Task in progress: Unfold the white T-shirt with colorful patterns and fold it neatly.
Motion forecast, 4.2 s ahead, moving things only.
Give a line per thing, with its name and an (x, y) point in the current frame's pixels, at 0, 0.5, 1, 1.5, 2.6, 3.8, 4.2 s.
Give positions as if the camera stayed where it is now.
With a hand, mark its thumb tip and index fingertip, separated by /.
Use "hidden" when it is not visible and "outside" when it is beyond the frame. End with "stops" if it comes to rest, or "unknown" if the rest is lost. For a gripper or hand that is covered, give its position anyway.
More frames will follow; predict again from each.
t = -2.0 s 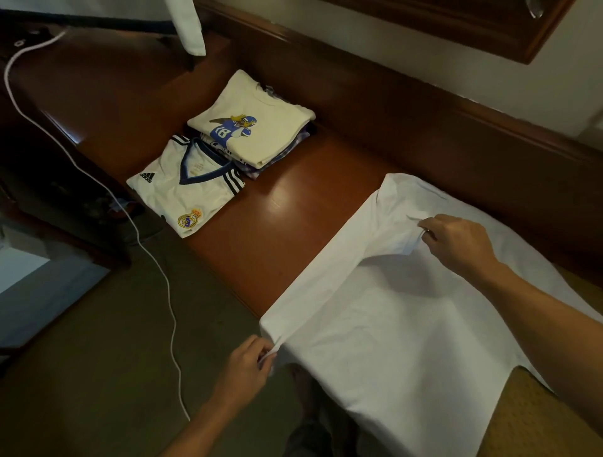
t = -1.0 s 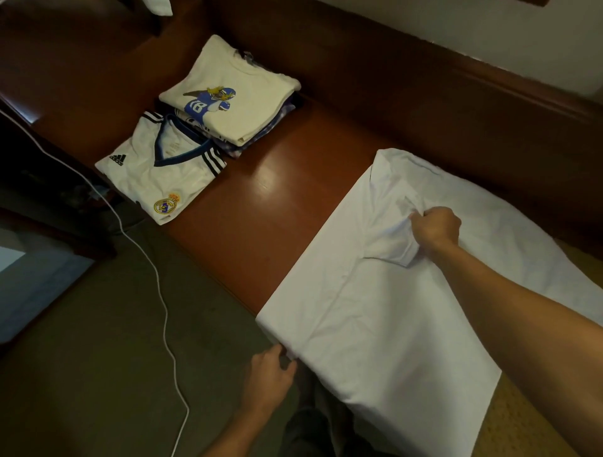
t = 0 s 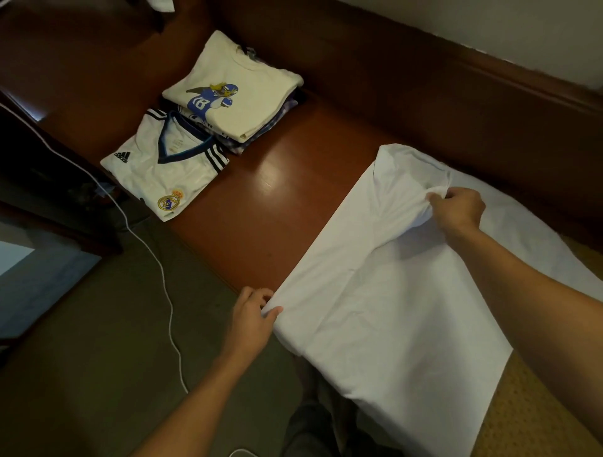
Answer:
white T-shirt with colorful print: (405, 297) (409, 292) (412, 281) (407, 280) (403, 289) stops
left hand: (281, 307)/(274, 295) (298, 292)/(299, 265) (298, 273)/(300, 250) (298, 272)/(301, 251) (325, 222)/(331, 212) (365, 169)/(367, 174) (380, 134)/(372, 129)
right hand: (433, 195)/(437, 199) (400, 201)/(410, 182) (389, 155)/(402, 153) (395, 144)/(411, 138) (445, 193)/(446, 182) (467, 221)/(464, 208) (486, 183)/(496, 179)

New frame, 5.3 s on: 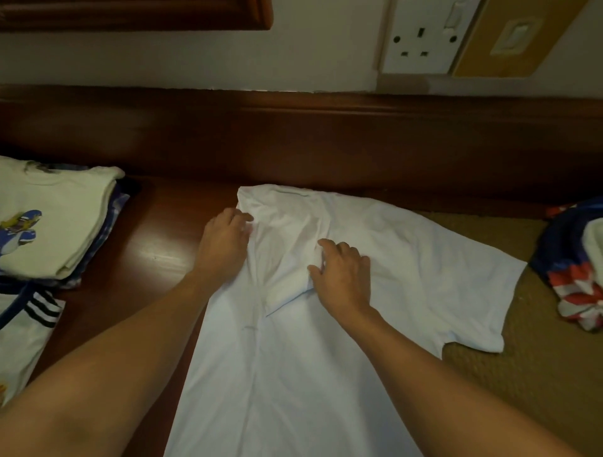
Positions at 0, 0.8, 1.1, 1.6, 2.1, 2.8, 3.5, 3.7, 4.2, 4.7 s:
white T-shirt with colorful print: (325, 358) (317, 349) (316, 368) (316, 368) (316, 368) (322, 362) (295, 362) (283, 376) (267, 369) (255, 368)
left hand: (247, 227)/(249, 218) (257, 231)/(259, 208) (244, 354)/(247, 333) (253, 397)/(263, 373) (395, 345)/(415, 334) (472, 289)/(514, 300) (413, 260)/(415, 249) (387, 253)/(395, 248) (272, 252)/(280, 254) (247, 237)/(267, 244)
right hand: (313, 260)/(321, 240) (307, 272)/(308, 249) (352, 316)/(351, 298) (446, 442)/(456, 411) outside outside outside outside outside outside

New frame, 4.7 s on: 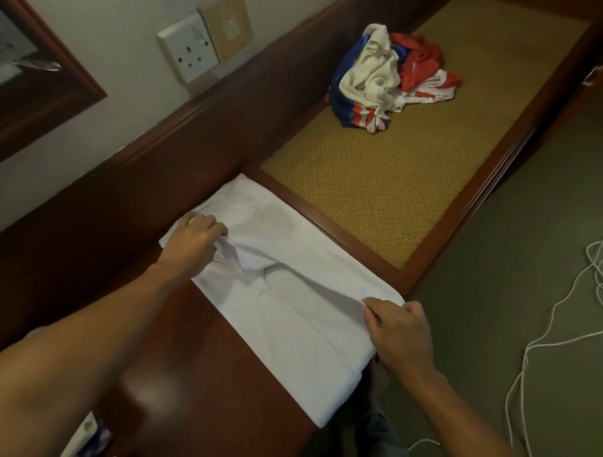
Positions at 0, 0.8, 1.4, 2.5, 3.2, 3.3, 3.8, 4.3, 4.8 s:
white T-shirt with colorful print: (292, 297) (292, 302) (287, 297) (286, 290) (278, 290) (277, 291) (280, 291) (282, 292) (283, 296)
left hand: (205, 247)/(221, 236) (232, 274)/(255, 254) (234, 281)/(238, 268) (196, 258)/(171, 261) (164, 237)/(163, 236) (162, 237)/(163, 233) (161, 248)/(159, 244) (163, 253)/(170, 244) (156, 254)/(150, 255)
right hand: (369, 306)/(367, 301) (370, 354)/(373, 346) (338, 311)/(339, 296) (249, 208)/(247, 205) (226, 191)/(223, 186) (226, 192)/(221, 188) (226, 187)/(225, 186) (229, 186)/(226, 189) (232, 180)/(235, 178)

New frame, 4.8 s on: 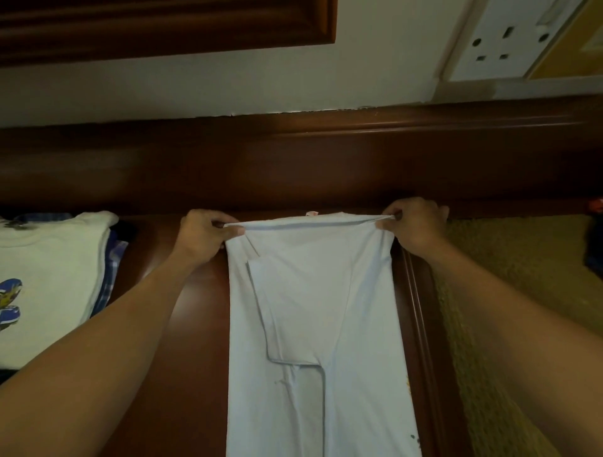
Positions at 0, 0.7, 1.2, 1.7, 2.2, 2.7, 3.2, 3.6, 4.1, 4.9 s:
white T-shirt with colorful print: (318, 386) (319, 392) (319, 392) (319, 392) (326, 391) (327, 384) (326, 378) (324, 364) (325, 414) outside
left hand: (243, 230)/(238, 225) (262, 269)/(248, 253) (266, 422)/(274, 386) outside outside outside outside outside outside outside
right hand: (378, 216)/(384, 215) (375, 263)/(376, 234) (361, 453)/(351, 418) outside outside outside outside outside outside outside

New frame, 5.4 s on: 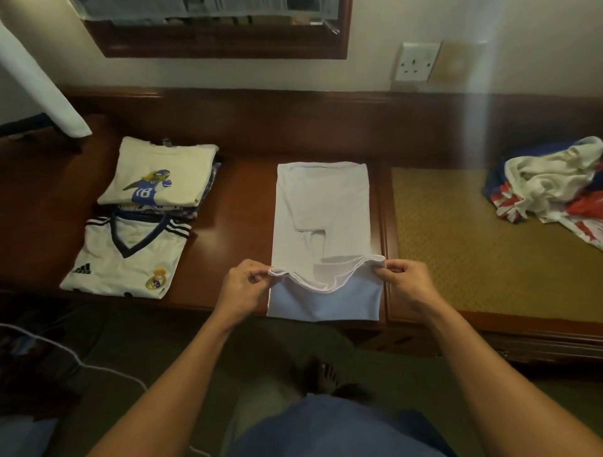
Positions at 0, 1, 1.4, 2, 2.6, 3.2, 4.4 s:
white T-shirt with colorful print: (323, 245) (322, 232) (324, 234) (321, 231) (320, 231) (320, 219) (324, 210)
left hand: (279, 276)/(280, 271) (281, 235)/(283, 234) (283, 230)/(286, 228) (277, 285)/(280, 283) (270, 293)/(276, 291) (258, 219)/(264, 218) (286, 195)/(299, 188)
right hand: (374, 267)/(371, 266) (360, 238)/(360, 238) (365, 241)/(367, 247) (362, 281)/(361, 275) (368, 294)/(363, 292) (377, 217)/(374, 214) (352, 185)/(352, 186)

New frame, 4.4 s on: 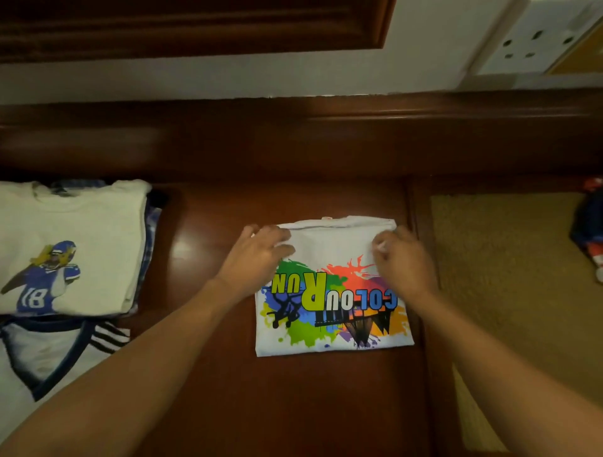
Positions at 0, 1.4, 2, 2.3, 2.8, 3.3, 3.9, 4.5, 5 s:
white T-shirt with colorful print: (332, 287) (312, 386) (308, 380) (295, 399) outside (229, 451) (271, 353) (273, 344) (274, 344)
left hand: (271, 261)/(289, 249) outside/(284, 419) (220, 432)/(234, 400) (214, 433)/(223, 417) outside (140, 378)/(147, 383) (219, 280)/(213, 267) (220, 269)/(211, 260) (226, 320)/(215, 314)
right hand: (373, 246)/(373, 243) (395, 407)/(381, 368) outside/(368, 443) outside outside (338, 418)/(333, 438) (352, 303)/(352, 308) (355, 290)/(357, 292) (318, 336)/(333, 338)

